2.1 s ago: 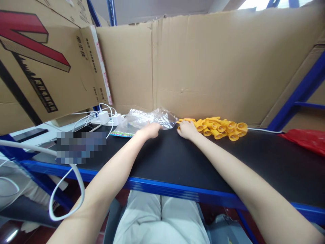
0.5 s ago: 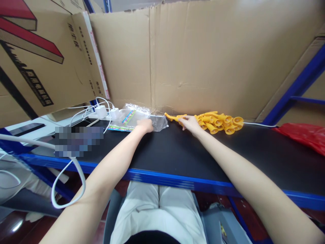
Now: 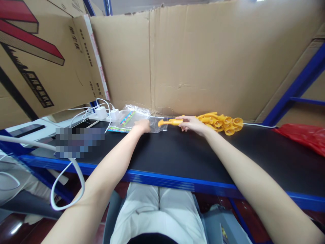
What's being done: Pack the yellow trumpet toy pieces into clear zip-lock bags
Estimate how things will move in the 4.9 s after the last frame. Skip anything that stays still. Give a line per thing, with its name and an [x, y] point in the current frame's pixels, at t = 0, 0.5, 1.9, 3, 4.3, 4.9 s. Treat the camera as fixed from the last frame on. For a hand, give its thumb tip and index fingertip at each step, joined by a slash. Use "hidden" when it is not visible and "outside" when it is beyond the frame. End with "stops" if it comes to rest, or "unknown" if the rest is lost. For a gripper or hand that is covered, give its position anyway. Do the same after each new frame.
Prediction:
clear plastic bag with colorful header: [146, 123] [146, 123] [154, 128] [167, 128] [169, 126] [168, 130]
yellow toy trumpet piece: [171, 123] [174, 129] [164, 130] [162, 128] [164, 125] [159, 133]
left hand: [149, 131]/[148, 128] [161, 127]/[158, 128] [156, 116]/[155, 114] [150, 125]/[155, 122] unknown
right hand: [180, 126]/[176, 120] [181, 133]/[181, 133] [170, 133]/[169, 131] [170, 134]/[168, 130] [173, 129]/[170, 126] [171, 137]/[166, 132]

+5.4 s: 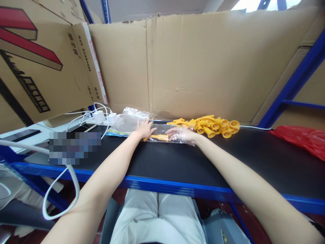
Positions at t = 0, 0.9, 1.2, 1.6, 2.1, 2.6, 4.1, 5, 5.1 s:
yellow toy trumpet piece: hidden hidden hidden hidden [183, 124] [180, 121] [180, 131] [170, 134] [167, 133]
left hand: [156, 128]/[154, 122] [146, 131]/[149, 126] [145, 133]/[147, 126] [146, 131]/[148, 125] [146, 131]/[148, 126] [146, 132]/[148, 126] [152, 129]/[150, 124] [155, 129]/[156, 125] [155, 126]/[157, 124]
right hand: [170, 139]/[166, 135] [189, 126]/[183, 123] [186, 128]/[181, 127] [177, 131]/[175, 127] [179, 131]/[177, 128] [183, 121]/[185, 117] [187, 134]/[186, 132] [177, 137]/[175, 135] [174, 136]/[173, 134]

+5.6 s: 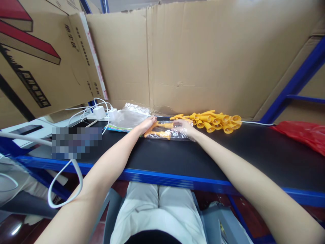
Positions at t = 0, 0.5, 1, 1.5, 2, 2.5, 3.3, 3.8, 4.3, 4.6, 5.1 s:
yellow toy trumpet piece: hidden hidden hidden hidden hidden hidden hidden [182, 120] [186, 117] [191, 112] [192, 116]
left hand: [156, 119]/[158, 117] [160, 120]/[162, 122] [164, 125]/[163, 122] [164, 127]/[163, 123] [164, 127]/[162, 123] [162, 127]/[160, 123] stops
right hand: [172, 129]/[171, 124] [171, 128]/[170, 124] [170, 134]/[166, 132] [180, 124]/[181, 125] [191, 127]/[190, 123] [189, 123]/[191, 120] [189, 122]/[188, 120] [184, 125]/[184, 122] [186, 118]/[189, 116] [189, 110]/[194, 105] [186, 113]/[188, 106]

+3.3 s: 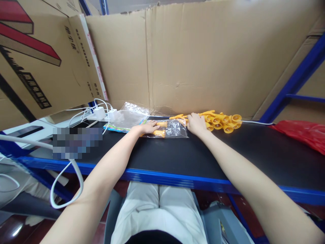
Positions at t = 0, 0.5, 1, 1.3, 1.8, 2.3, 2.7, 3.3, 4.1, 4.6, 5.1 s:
yellow toy trumpet piece: hidden [182, 120] [186, 117] [191, 112] [192, 116] [183, 130] [180, 130] [180, 127] [180, 129] [169, 125] [167, 123]
right hand: [188, 122]/[188, 120] [183, 124]/[184, 122] [186, 118]/[189, 115] [189, 110]/[194, 105] [185, 113]/[187, 106] [182, 130]/[175, 122] [183, 134]/[185, 133] [185, 130]/[187, 132] [184, 132]/[186, 134] [179, 129]/[176, 124] [178, 125]/[180, 122]

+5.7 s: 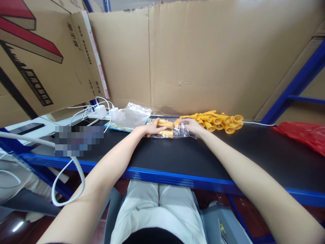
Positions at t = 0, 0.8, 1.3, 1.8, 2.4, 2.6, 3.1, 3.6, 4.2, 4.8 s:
yellow toy trumpet piece: hidden hidden hidden hidden hidden hidden [189, 122] [195, 113] [194, 126] [181, 129]
left hand: [166, 129]/[160, 118] [167, 129]/[162, 116] [168, 129]/[162, 117] [165, 129]/[163, 121] [167, 125]/[165, 127] stops
right hand: [180, 127]/[178, 124] [178, 124]/[180, 122] [179, 126]/[179, 123] [175, 131]/[172, 131] [174, 131]/[167, 126] [179, 123]/[175, 121] [188, 127]/[186, 123] [190, 113]/[194, 111] [188, 128]/[188, 125] [180, 132]/[177, 131]

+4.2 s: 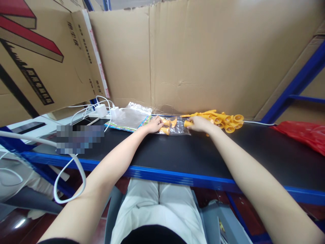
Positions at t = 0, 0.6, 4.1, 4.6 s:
yellow toy trumpet piece: [194, 125] [181, 128] [169, 121] [168, 121]
left hand: [163, 124]/[162, 125] [166, 125]/[163, 126] [162, 115]/[163, 117] [162, 120]/[162, 120]
right hand: [188, 127]/[188, 125] [180, 131]/[177, 130] [179, 127]/[179, 127] [178, 122]/[181, 129]

